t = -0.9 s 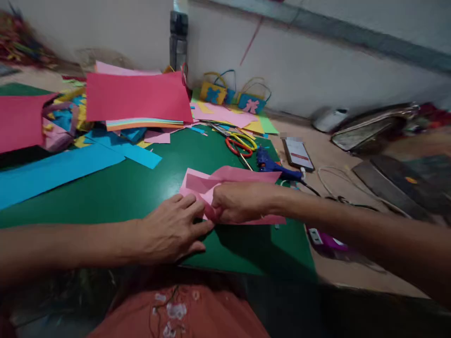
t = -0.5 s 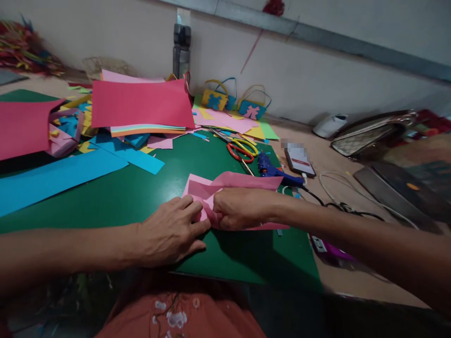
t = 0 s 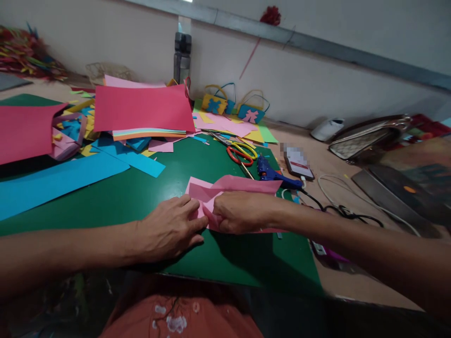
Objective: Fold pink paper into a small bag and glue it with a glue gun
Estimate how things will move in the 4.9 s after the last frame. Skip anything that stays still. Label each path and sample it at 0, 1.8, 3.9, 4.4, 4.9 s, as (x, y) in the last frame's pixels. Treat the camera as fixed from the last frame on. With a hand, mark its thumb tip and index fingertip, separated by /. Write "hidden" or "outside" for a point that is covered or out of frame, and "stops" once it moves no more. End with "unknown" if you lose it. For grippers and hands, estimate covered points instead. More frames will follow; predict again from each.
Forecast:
pink folded paper sheet: (233, 195) (234, 191) (235, 205) stops
left hand: (202, 236)/(202, 224) (190, 208)/(198, 210) (190, 193)/(196, 199) (190, 192)/(190, 198) (193, 191)/(198, 186)
right hand: (221, 224)/(231, 229) (221, 227)/(214, 229) (202, 204)/(207, 204) unknown

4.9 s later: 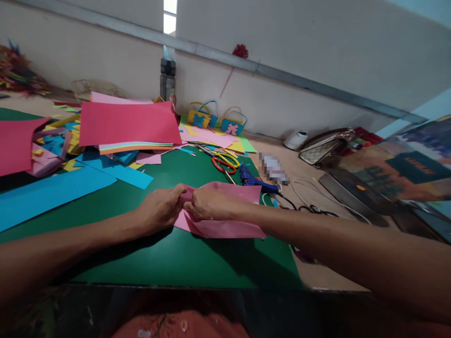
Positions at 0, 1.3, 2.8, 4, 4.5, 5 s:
pink folded paper sheet: (221, 212) (218, 220) (206, 190) (201, 197) stops
left hand: (181, 200)/(185, 195) (185, 209)/(188, 214) (182, 217)/(183, 222) (181, 231)/(185, 226) (180, 234)/(181, 233) (179, 238)/(182, 233)
right hand: (186, 205)/(195, 211) (202, 219)/(202, 218) (198, 237)/(195, 237) (218, 226)/(209, 221) (218, 229)/(207, 223) (219, 230)/(204, 222)

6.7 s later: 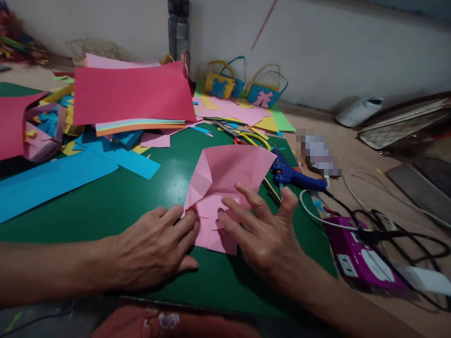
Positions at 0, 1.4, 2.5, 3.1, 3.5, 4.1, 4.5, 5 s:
left hand: (197, 261)/(194, 229) (206, 279)/(209, 231) (216, 290)/(210, 229) (213, 273)/(212, 229) (220, 280)/(217, 225) (219, 275)/(214, 226) (219, 275)/(214, 222) (218, 275)/(215, 220)
right hand: (235, 220)/(220, 220) (225, 212)/(222, 216) (233, 224)/(228, 229) (233, 229)/(221, 226) (236, 226)/(225, 223) (249, 211)/(238, 207) (232, 215)/(224, 210) (224, 209)/(220, 207)

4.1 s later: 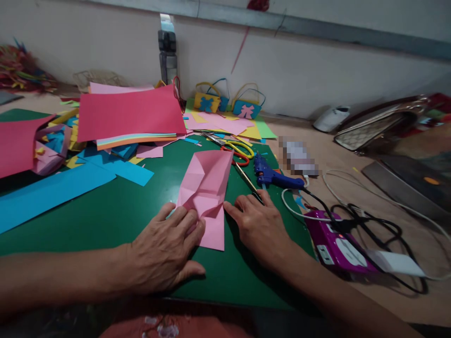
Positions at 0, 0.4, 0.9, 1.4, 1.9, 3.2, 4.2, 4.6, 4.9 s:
right hand: (236, 209)/(226, 207) (216, 210)/(210, 207) (211, 208)/(209, 207) (213, 212)/(211, 216) (212, 219)/(209, 217) (213, 220)/(209, 218) (234, 216)/(224, 212) (235, 212)/(224, 206) (238, 211)/(226, 204)

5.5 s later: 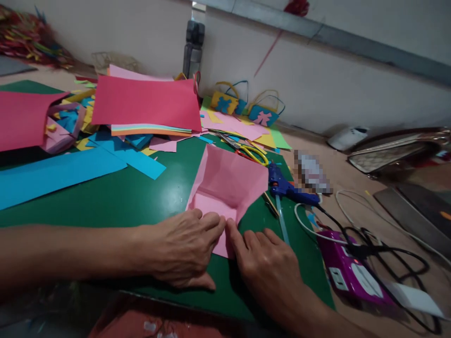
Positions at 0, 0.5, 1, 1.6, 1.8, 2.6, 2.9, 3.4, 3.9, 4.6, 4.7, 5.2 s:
pink folded paper sheet: (224, 195) (225, 197) (214, 196) (212, 194) (212, 193) (212, 194) (208, 194) (211, 193) (210, 193) stops
left hand: (220, 291)/(206, 240) (228, 287)/(213, 233) (225, 274)/(210, 233) (206, 223)/(209, 221) (204, 222)/(210, 220) (196, 228)/(204, 222) (196, 227)/(205, 222) (205, 223)/(216, 216) (207, 223)/(212, 222) (213, 225)/(212, 222) stops
right hand: (248, 241)/(229, 221) (244, 233)/(229, 217) (236, 239)/(216, 220) (232, 249)/(218, 236) (232, 251)/(218, 238) (230, 246)/(212, 223) (231, 248)/(216, 228) (229, 250)/(220, 240) (228, 251)/(221, 249) (230, 255)/(223, 250) (229, 255)/(223, 253) (236, 258)/(224, 245)

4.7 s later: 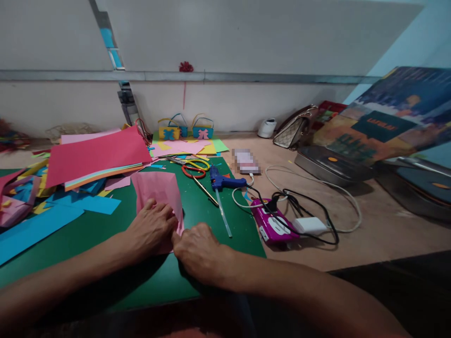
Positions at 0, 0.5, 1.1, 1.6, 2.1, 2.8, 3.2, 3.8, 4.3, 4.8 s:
pink folded paper sheet: (160, 207) (157, 207) (156, 208) (159, 205) (164, 200) (166, 215) (158, 211) (156, 218) (157, 221) (157, 222)
left hand: (170, 229)/(171, 228) (170, 227)/(173, 227) (168, 229)/(173, 226) (185, 234)/(174, 222) (173, 205)/(170, 221) (173, 223)/(181, 229) (170, 216)/(176, 228) (173, 224)/(179, 224) (173, 228)/(182, 222) (174, 230)/(184, 219)
right hand: (184, 248)/(181, 249) (188, 248)/(179, 243) (189, 247)/(179, 245) (194, 220)/(178, 216) (189, 207)/(186, 203) (179, 216)/(185, 211) (173, 217)/(177, 212) (178, 233)/(157, 237) (181, 233)/(160, 237) (173, 224)/(180, 215)

